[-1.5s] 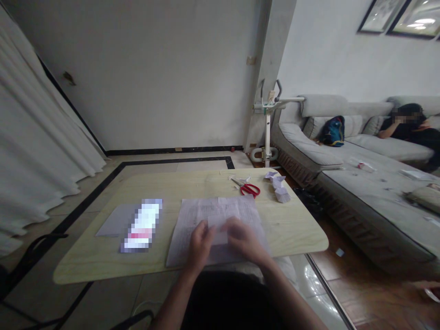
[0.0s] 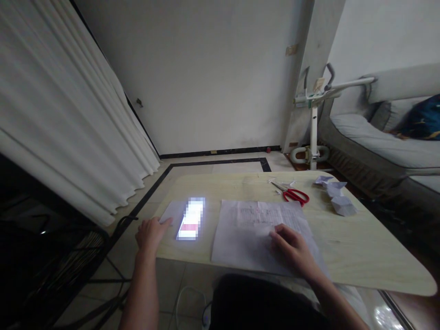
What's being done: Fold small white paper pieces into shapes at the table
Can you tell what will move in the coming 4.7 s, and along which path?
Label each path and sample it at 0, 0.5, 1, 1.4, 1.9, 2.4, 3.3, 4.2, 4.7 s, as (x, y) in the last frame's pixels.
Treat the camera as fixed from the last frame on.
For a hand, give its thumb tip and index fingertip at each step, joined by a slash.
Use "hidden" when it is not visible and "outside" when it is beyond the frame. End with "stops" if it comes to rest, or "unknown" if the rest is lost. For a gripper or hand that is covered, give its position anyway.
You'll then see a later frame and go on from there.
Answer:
flat white paper square: (170, 214) (170, 213) (162, 205) (191, 206) (197, 208) stops
left hand: (171, 218)/(160, 221) (162, 216)/(159, 218) (156, 208)/(154, 208) (183, 200)/(182, 200) (179, 199)/(179, 196) unknown
right hand: (270, 233)/(274, 241) (270, 233)/(273, 241) (269, 234)/(272, 242) (269, 234)/(273, 243) (270, 234)/(273, 243) (270, 234)/(273, 243) (269, 235)/(266, 236) (268, 231)/(268, 229) (268, 233)/(266, 235)

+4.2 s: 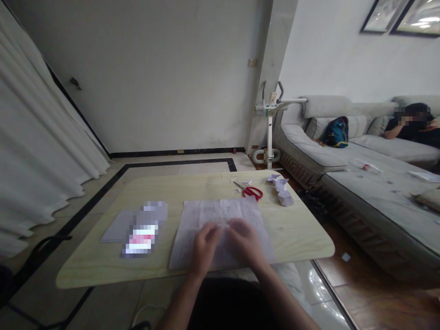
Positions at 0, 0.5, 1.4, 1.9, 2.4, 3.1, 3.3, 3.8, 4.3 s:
left hand: (222, 228)/(223, 228) (223, 230)/(224, 231) (222, 231)/(224, 233) (222, 231)/(224, 232) (222, 230)/(224, 233) (222, 231)/(224, 232) (221, 232)/(223, 237) (221, 231)/(223, 237) (223, 230)/(224, 231)
right hand: (227, 228)/(227, 226) (226, 231)/(225, 233) (226, 231)/(225, 234) (227, 231)/(225, 235) (227, 231)/(226, 235) (227, 232)/(226, 236) (227, 233)/(227, 239) stops

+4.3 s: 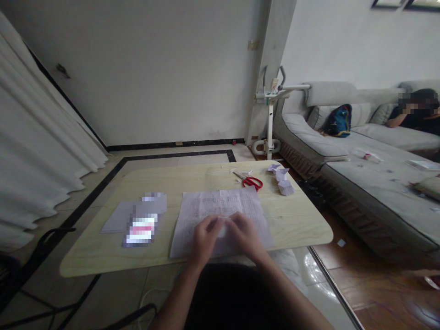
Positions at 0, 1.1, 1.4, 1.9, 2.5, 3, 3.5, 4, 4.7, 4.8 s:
left hand: (222, 220)/(224, 220) (218, 219)/(218, 224) (218, 218)/(217, 223) (216, 217)/(216, 223) (216, 217)/(217, 216) (219, 221)/(221, 224) (221, 222)/(222, 227) (223, 221)/(224, 228) (219, 219)/(219, 217) (219, 219)/(219, 215)

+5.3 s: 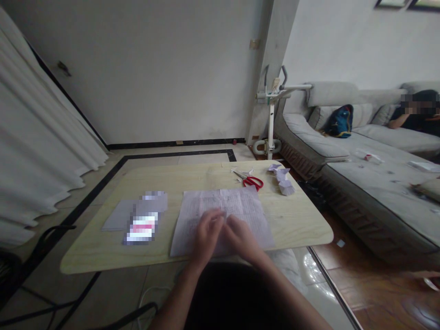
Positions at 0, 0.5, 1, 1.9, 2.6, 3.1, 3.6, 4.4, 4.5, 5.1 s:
left hand: (221, 218)/(223, 214) (215, 217)/(217, 212) (219, 218)/(222, 216) (222, 220)/(226, 216) (222, 220)/(225, 224) (225, 221)/(227, 220) (220, 218)/(220, 217) (220, 219)/(222, 224) (220, 219)/(222, 222) (219, 219)/(220, 220)
right hand: (222, 225)/(227, 233) (225, 224)/(228, 224) (228, 218)/(230, 220) (230, 216)/(232, 219) (227, 220)/(227, 224) (231, 215)/(233, 221) (222, 221)/(227, 232) (228, 221)/(231, 219) stops

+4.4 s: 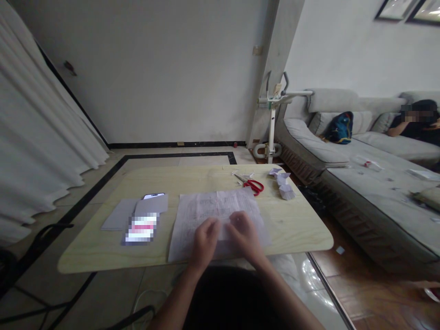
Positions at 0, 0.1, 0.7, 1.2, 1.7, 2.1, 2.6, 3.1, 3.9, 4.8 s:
small white folded paper: (224, 228) (224, 228) (223, 227) (225, 226) (224, 225) (223, 223) (227, 220) (224, 219) (224, 224) (222, 224)
left hand: (220, 221)/(222, 226) (220, 221)/(222, 225) (219, 221)/(220, 222) (220, 222)/(223, 224) (219, 221)/(221, 220) (218, 220)/(221, 220) (226, 224)/(225, 215) (222, 222)/(221, 215) (227, 228)/(227, 216) (227, 227)/(229, 216)
right hand: (228, 224)/(231, 222) (228, 224)/(230, 222) (230, 225)/(229, 221) (231, 222)/(231, 224) (229, 223)/(229, 223) (225, 227)/(223, 227) (225, 226)/(227, 211) (229, 222)/(226, 219) (229, 222)/(226, 224) (229, 220)/(227, 224)

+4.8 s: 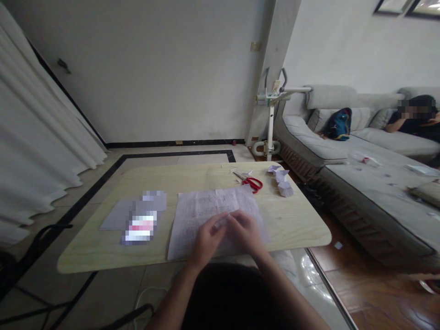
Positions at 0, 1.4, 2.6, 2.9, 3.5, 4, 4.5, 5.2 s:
left hand: (226, 225)/(228, 214) (226, 222)/(224, 222) (225, 223)/(225, 222) (225, 223)/(225, 223) (225, 223)/(226, 223) (224, 223)/(225, 224) (225, 224)/(226, 229) (224, 222)/(223, 229)

